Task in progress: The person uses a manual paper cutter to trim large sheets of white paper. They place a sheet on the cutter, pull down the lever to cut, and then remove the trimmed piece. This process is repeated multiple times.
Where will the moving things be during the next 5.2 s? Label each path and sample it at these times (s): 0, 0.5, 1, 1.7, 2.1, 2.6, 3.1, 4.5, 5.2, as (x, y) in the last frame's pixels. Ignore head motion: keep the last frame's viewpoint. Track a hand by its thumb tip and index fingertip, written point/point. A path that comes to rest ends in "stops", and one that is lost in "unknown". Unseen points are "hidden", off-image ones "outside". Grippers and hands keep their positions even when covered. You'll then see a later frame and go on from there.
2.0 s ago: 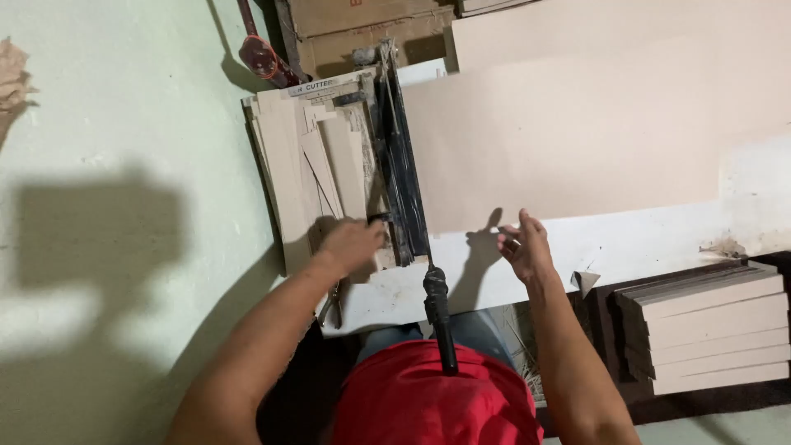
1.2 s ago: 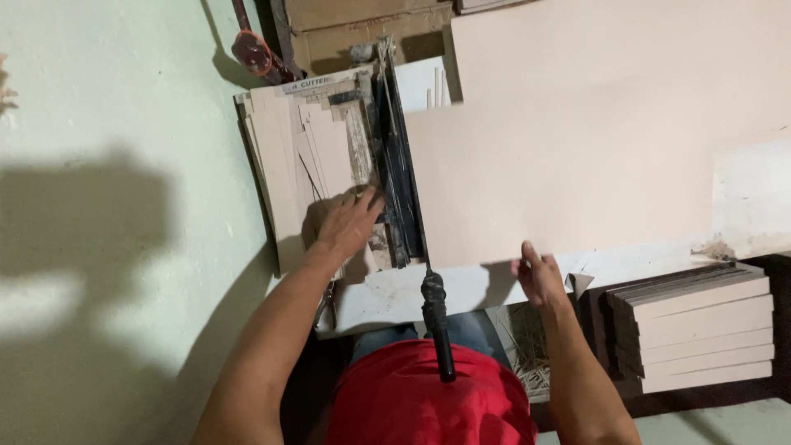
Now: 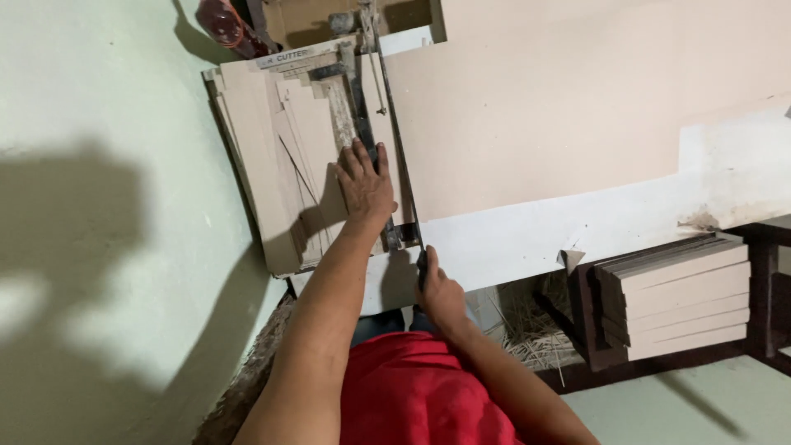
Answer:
paper cutter lever with black handle: (423, 260) (429, 268) (427, 267) (427, 267) (426, 273) (427, 257) (433, 273) stops
large beige paper sheet: (538, 117) (538, 117) (538, 117) (522, 122) (530, 125) (530, 125) (530, 125) (706, 150) (617, 123)
narrow beige paper strip: (384, 138) (384, 138) (353, 164) (313, 170) stops
narrow beige paper strip: hidden hidden hidden hidden hidden (392, 139) (380, 173) (329, 182) (338, 186)
left hand: (397, 206)/(382, 147) (403, 201)/(390, 148) (394, 237)/(388, 235) (413, 218)/(388, 154) (400, 218)/(380, 161) (400, 215)/(386, 154) (408, 240)/(395, 249) (356, 201)/(307, 190) (362, 238)/(315, 209)
right hand: (422, 287)/(434, 248) (421, 300)/(435, 254) (525, 195)/(536, 206) (484, 209)/(483, 229) (414, 305)/(434, 253) (431, 288)/(434, 247) (487, 224)/(497, 219) outside (584, 202)/(595, 215)

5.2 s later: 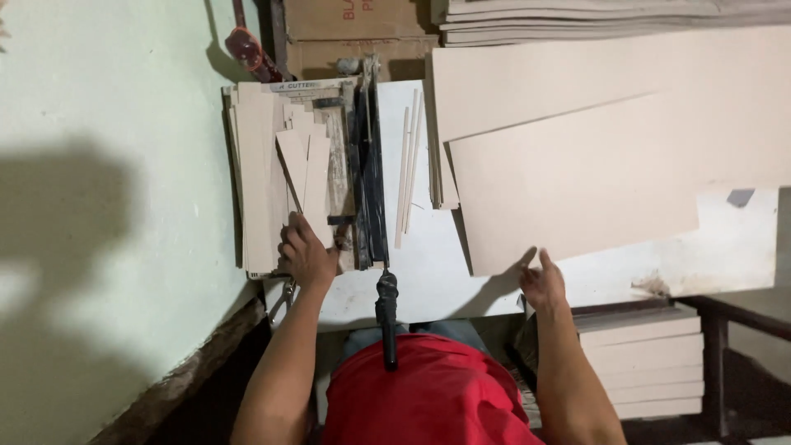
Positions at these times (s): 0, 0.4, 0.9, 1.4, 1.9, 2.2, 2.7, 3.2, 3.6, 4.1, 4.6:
large beige paper sheet: (571, 183) (522, 207) (475, 185) (466, 170) (475, 165) (475, 165) (489, 175) (464, 162) stops
narrow beige paper strip: (316, 198) (318, 194) (316, 178) (308, 180) (308, 180) (308, 180) hidden hidden hidden hidden hidden
narrow beige paper strip: hidden hidden hidden hidden (374, 172) (374, 166) (320, 184) (316, 175) stops
narrow beige paper strip: hidden hidden hidden hidden hidden hidden hidden hidden hidden (371, 166) (357, 186)
left hand: (333, 250)/(294, 216) (331, 211)/(288, 187) (332, 192)/(310, 156) (371, 230)/(366, 175) (371, 231)/(365, 174) (379, 231)/(382, 193) (335, 253)/(336, 252) (379, 232)/(366, 173) (371, 229)/(367, 171) (370, 228)/(365, 171) (347, 221)/(347, 227)
right hand: (540, 249)/(552, 264) (481, 270)/(480, 289) (431, 255)/(435, 266) (413, 251)/(413, 263) (384, 299)/(398, 268) (377, 306)/(406, 265) (474, 239)/(475, 250) (430, 240)/(429, 257) (380, 310)/(398, 270) (388, 305)/(399, 269) (454, 243)/(473, 248)

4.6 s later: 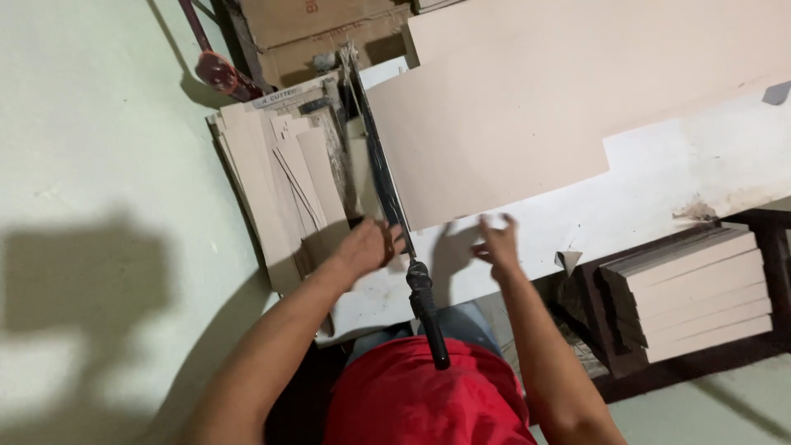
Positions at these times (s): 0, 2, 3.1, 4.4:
large beige paper sheet: (488, 130) (488, 130) (488, 130) (473, 135)
narrow beige paper strip: (365, 183) (320, 178) (320, 178) hidden
narrow beige paper strip: hidden (355, 182) (295, 188) (295, 188)
left hand: (363, 221)/(365, 227) (382, 265)/(380, 257) (384, 216)/(366, 173) (389, 273)/(384, 287)
right hand: (477, 217)/(497, 218) (490, 205)/(508, 214) (412, 289)/(419, 239) (413, 244)/(411, 227)

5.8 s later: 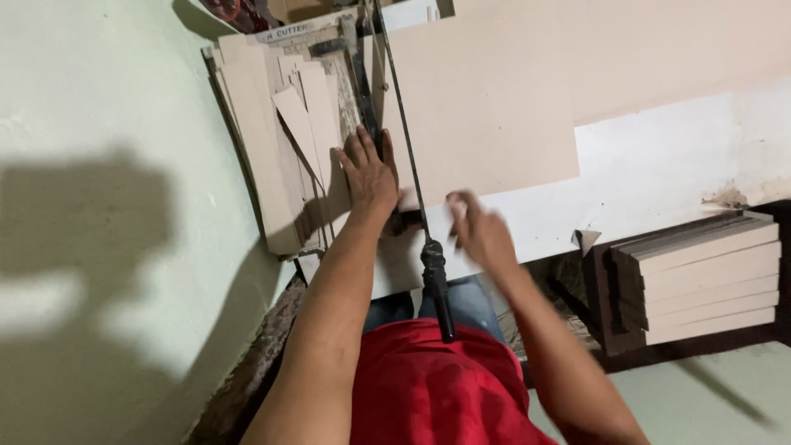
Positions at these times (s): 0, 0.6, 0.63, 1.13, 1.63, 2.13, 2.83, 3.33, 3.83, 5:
large beige paper sheet: (480, 105) (483, 103) (483, 103) (486, 101) (465, 104) (468, 99) (468, 99) (474, 103) (450, 106) (458, 104)
narrow beige paper strip: hidden (389, 119) (389, 119) (331, 147) (322, 130) (322, 130) (322, 130) hidden hidden hidden
narrow beige paper strip: hidden hidden hidden hidden hidden hidden (389, 116) (325, 139) (325, 132) (325, 132)
left hand: (400, 191)/(378, 142) (403, 189)/(392, 133) (413, 186)/(402, 135) (371, 226)/(369, 232) (401, 189)/(385, 131) (397, 189)/(382, 129) (401, 192)/(408, 151) (355, 224)/(364, 221) (400, 184)/(384, 129) (393, 177)/(391, 182)
right hand: (442, 206)/(447, 205) (417, 280)/(437, 232) (415, 283)/(442, 232) (504, 174)/(508, 180) (471, 180)/(469, 196) (408, 282)/(431, 229) (424, 283)/(453, 223) (499, 173)/(503, 184) (464, 182)/(459, 198) (463, 230)/(453, 224)

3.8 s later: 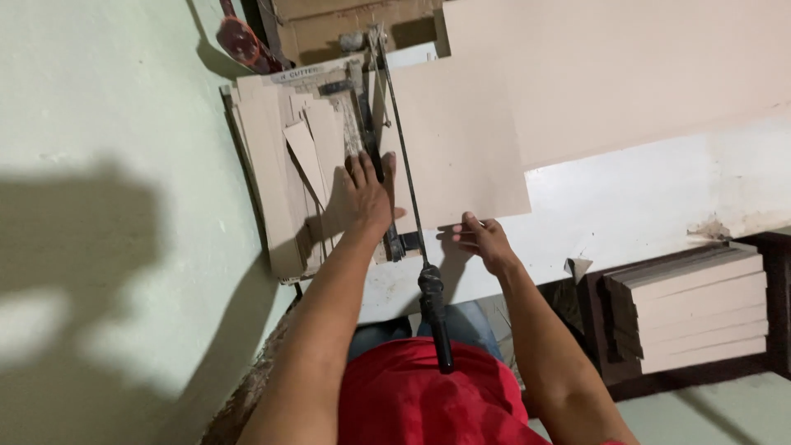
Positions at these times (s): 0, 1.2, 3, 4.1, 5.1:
large beige paper sheet: (449, 141) (456, 142) (456, 142) (431, 151) (433, 149)
narrow beige paper strip: hidden (391, 154) (326, 170) hidden hidden
narrow beige paper strip: hidden hidden (394, 154) (323, 168) (323, 168)
left hand: (402, 212)/(388, 160) (395, 204)/(392, 210) (392, 192)/(404, 193) (403, 209)/(393, 166) (419, 224)/(387, 155)
right hand: (462, 210)/(457, 225) (461, 256)/(451, 250) (441, 264)/(444, 243) (483, 214)/(484, 195) (477, 218)/(484, 198)

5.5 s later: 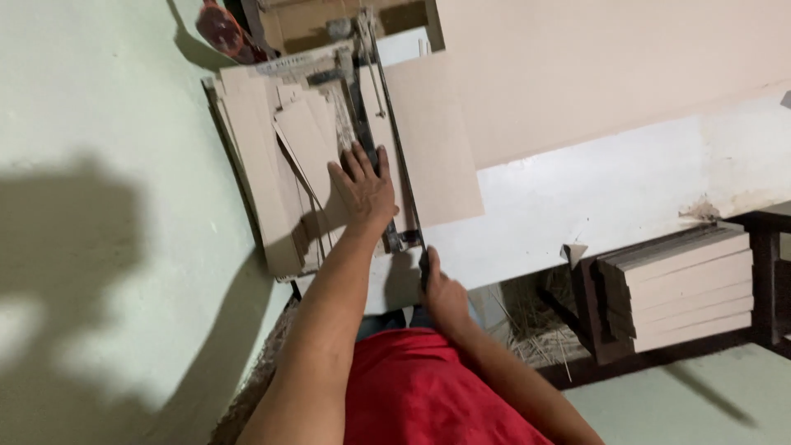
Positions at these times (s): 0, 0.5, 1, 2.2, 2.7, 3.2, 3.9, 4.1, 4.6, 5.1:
large beige paper sheet: (435, 140) (435, 140) (432, 136) (422, 147) (422, 147) (422, 147) (420, 139) (419, 140) (419, 141) (401, 154)
narrow beige paper strip: (386, 145) (386, 145) (350, 171) (325, 155) hidden hidden hidden hidden hidden hidden
narrow beige paper strip: hidden hidden hidden hidden (386, 148) (385, 159) (329, 165) stops
left hand: (406, 216)/(382, 149) (400, 212)/(383, 161) (382, 246)/(380, 249) (388, 208)/(375, 153) (398, 211)/(381, 152) (395, 193)/(408, 191) (360, 249)/(359, 231) (362, 249)/(360, 231) (368, 253)/(365, 234) (386, 207)/(381, 179)
right hand: (424, 289)/(433, 250) (418, 300)/(438, 253) (472, 197)/(491, 178) (441, 238)/(456, 206) (423, 284)/(432, 248) (436, 255)/(435, 234) (421, 207)/(459, 188) (418, 208)/(456, 190) (447, 188)/(453, 172) (432, 198)/(434, 182)

